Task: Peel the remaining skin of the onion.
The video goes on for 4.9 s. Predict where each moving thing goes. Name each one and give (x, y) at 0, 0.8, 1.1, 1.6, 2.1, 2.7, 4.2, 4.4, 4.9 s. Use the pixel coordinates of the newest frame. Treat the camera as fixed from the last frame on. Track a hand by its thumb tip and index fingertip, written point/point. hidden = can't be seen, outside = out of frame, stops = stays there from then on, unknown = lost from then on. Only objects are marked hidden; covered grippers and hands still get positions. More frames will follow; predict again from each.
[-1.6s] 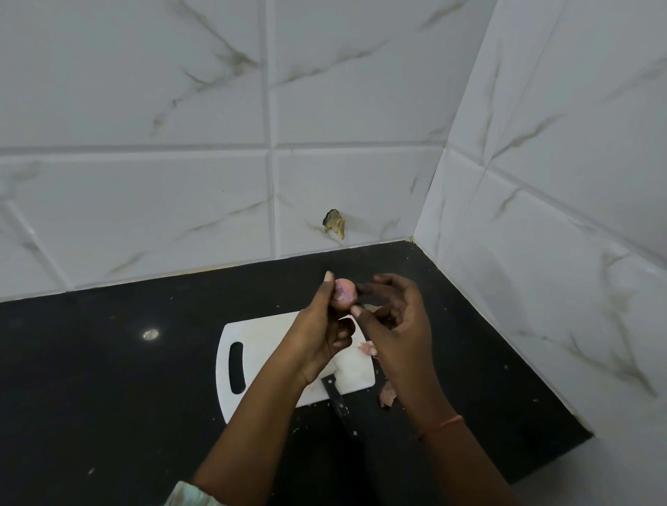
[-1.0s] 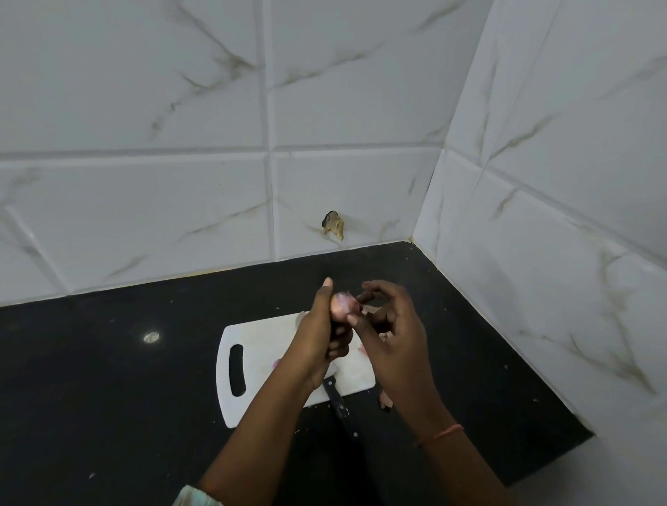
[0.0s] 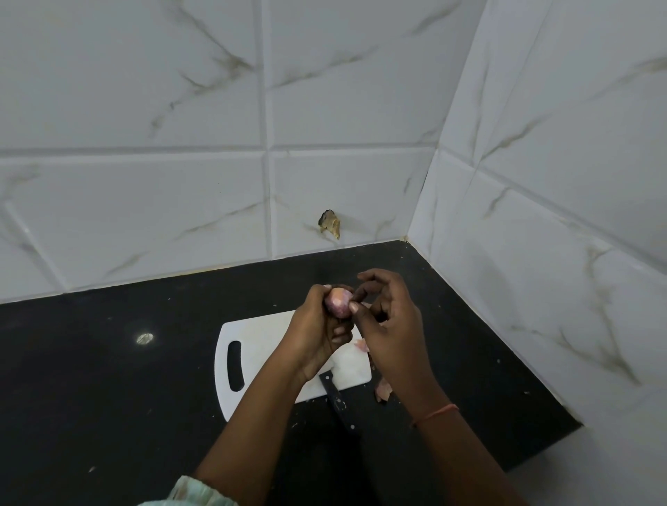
small red onion: (340, 302) (348, 312) (346, 308) (350, 309) (350, 307) (352, 300) (344, 301) (344, 303) (344, 312)
left hand: (331, 291)/(353, 299) (343, 298)/(361, 309) (340, 297)/(359, 307) (357, 296)/(364, 301) (334, 286)/(370, 310) (343, 297)/(361, 296) (333, 295)/(349, 298) (337, 302)/(349, 298) (342, 305)/(352, 295)
right hand: (352, 306)/(359, 278) (365, 308)/(361, 293) (371, 306)/(383, 286) (365, 305)/(376, 281) (369, 311)/(375, 282) (358, 303)/(367, 294) (399, 311)/(404, 300) (383, 315)/(386, 294) (359, 307)/(357, 302)

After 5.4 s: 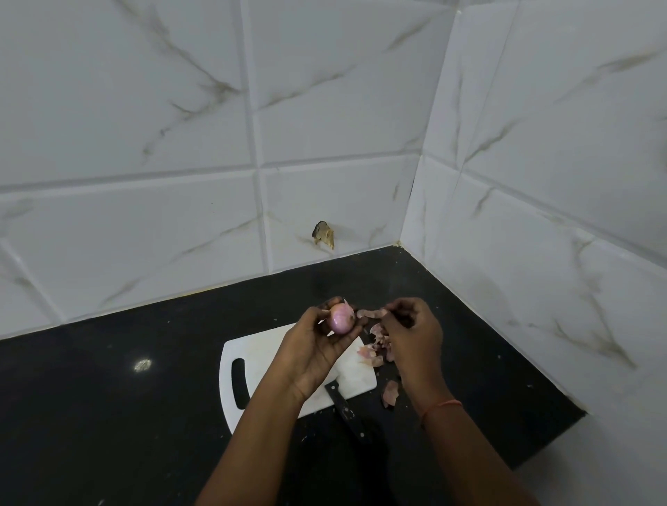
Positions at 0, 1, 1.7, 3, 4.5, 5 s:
small red onion: (341, 318) (341, 312) (343, 309) (344, 306) (344, 307) (339, 304)
left hand: (332, 317)/(343, 308) (332, 307)/(348, 306) (337, 304)/(348, 297) (340, 303)/(346, 293) (341, 303)/(345, 291) (342, 304)/(339, 289)
right hand: (388, 313)/(387, 305) (381, 308)/(375, 303) (346, 309)/(353, 304) (358, 305)/(357, 299) (361, 307)/(359, 312) (356, 306)/(357, 306)

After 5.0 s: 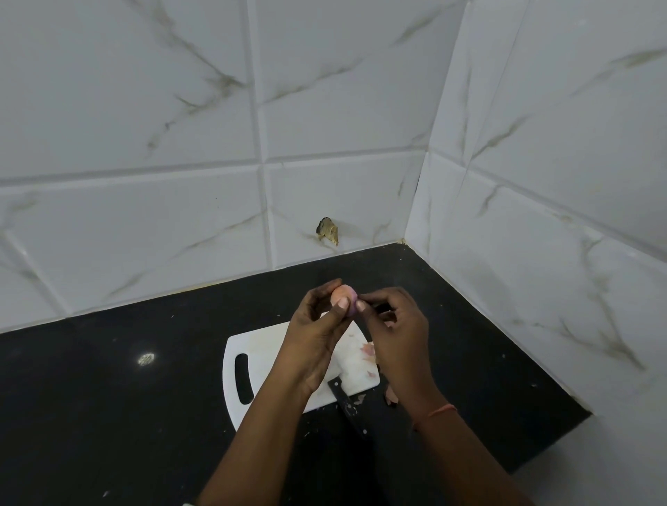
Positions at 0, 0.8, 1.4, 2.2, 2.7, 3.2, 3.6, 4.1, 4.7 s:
small red onion: (344, 300) (348, 303) (341, 300) (344, 299) (346, 304) (344, 303) (342, 304) (336, 311) (332, 310)
left hand: (347, 301)/(343, 285) (340, 302)/(350, 287) (345, 304)/(342, 284) (342, 301)/(344, 282) (342, 304)/(347, 287) (331, 293)/(348, 288) (334, 293)/(349, 289) (324, 300)/(350, 299) (324, 294)/(347, 301)
right hand: (360, 303)/(362, 303) (367, 299)/(366, 297) (359, 304)/(358, 301) (358, 300)/(361, 298) (355, 302)/(360, 305) (344, 303)/(352, 297) (355, 305)/(355, 300) (349, 310)/(346, 308) (364, 290)/(359, 293)

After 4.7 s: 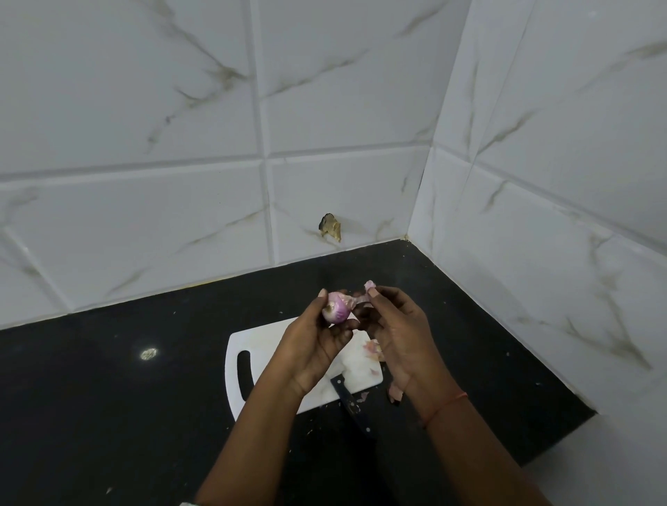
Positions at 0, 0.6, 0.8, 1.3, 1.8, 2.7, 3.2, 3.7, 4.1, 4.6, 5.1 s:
strip of onion skin: hidden (350, 298) (356, 301) (363, 297) (367, 294) (379, 277) (352, 360) stops
left hand: (328, 291)/(351, 299) (334, 299)/(351, 292) (344, 305)/(352, 285) (347, 309)/(349, 291) (348, 307)/(350, 286) (340, 311)/(342, 281) (347, 321)/(341, 279) (350, 321)/(345, 283) (350, 319)/(345, 283) (353, 322)/(349, 286) (353, 310)/(337, 283)
right hand: (368, 287)/(364, 290) (366, 294)/(369, 279) (348, 305)/(350, 292) (365, 298)/(366, 294) (372, 291)/(371, 284) (395, 287)/(386, 282) (360, 303)/(356, 291) (360, 305)/(356, 302) (361, 305)/(358, 298) (365, 303)/(361, 300) (359, 306)/(352, 307)

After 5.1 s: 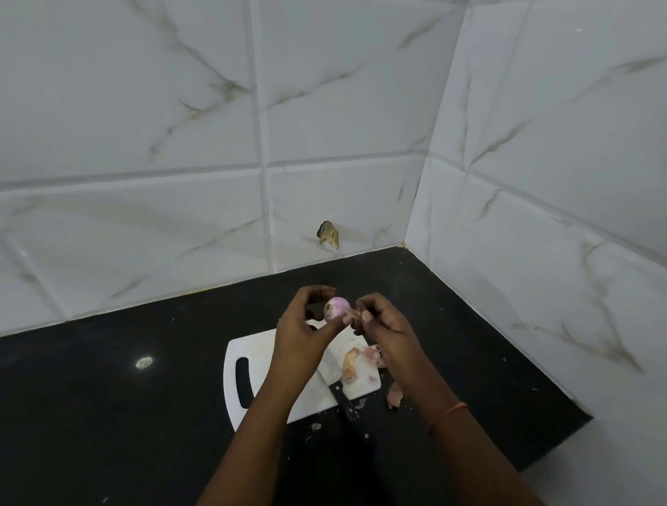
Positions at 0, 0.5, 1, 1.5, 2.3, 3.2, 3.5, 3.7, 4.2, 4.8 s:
left hand: (351, 315)/(335, 289) (345, 318)/(329, 289) (347, 323)/(340, 288) (358, 326)/(347, 288) (349, 315)/(342, 284) (332, 302)/(336, 286) (321, 287)/(342, 297) (321, 286)/(352, 313) (324, 288)/(352, 309) (318, 296)/(360, 319)
right hand: (357, 312)/(350, 313) (387, 302)/(373, 295) (346, 309)/(348, 294) (393, 286)/(376, 298) (358, 309)/(358, 300) (385, 308)/(379, 298) (344, 311)/(344, 289) (366, 297)/(359, 292) (347, 313)/(346, 297) (348, 317)/(347, 296)

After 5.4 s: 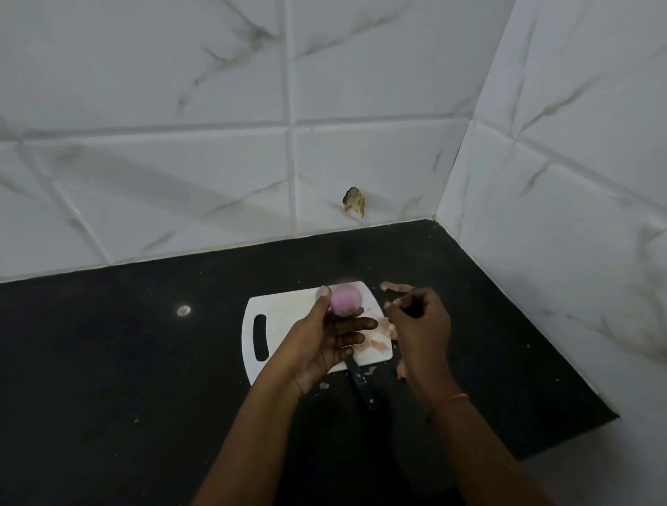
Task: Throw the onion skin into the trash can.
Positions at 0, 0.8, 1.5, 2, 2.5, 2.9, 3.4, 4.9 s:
small red onion: (345, 300) (284, 316) (285, 307) (279, 309) (277, 309) (266, 293) stops
white plastic cutting board: (316, 332) (316, 332) (316, 332) (316, 332) (316, 332) (306, 310) (302, 301) (302, 302)
black-handled kitchen knife: (348, 358) (348, 358) (368, 318) (333, 353) (400, 332) (376, 345) (331, 425) (421, 375)
peeled purple onion: (303, 339) (303, 339) (303, 339) (292, 332) (291, 331) (281, 309) (272, 302) hidden
strip of onion skin: (365, 342) (365, 342) (380, 317) (379, 337) (413, 326) (413, 336) stops
left hand: (326, 289)/(363, 312) (294, 324)/(278, 310) (321, 337)/(299, 308) (302, 323)/(294, 310) (302, 327)/(289, 311) (290, 308)/(279, 295) (281, 299)/(273, 288) (280, 303)/(274, 292)
right hand: (388, 306)/(395, 302) (306, 395)/(300, 394) (370, 345)/(377, 320) (332, 359)/(341, 353) (399, 340)/(407, 335) (383, 360)/(380, 350) (337, 432)/(347, 423) (423, 386)/(431, 389)

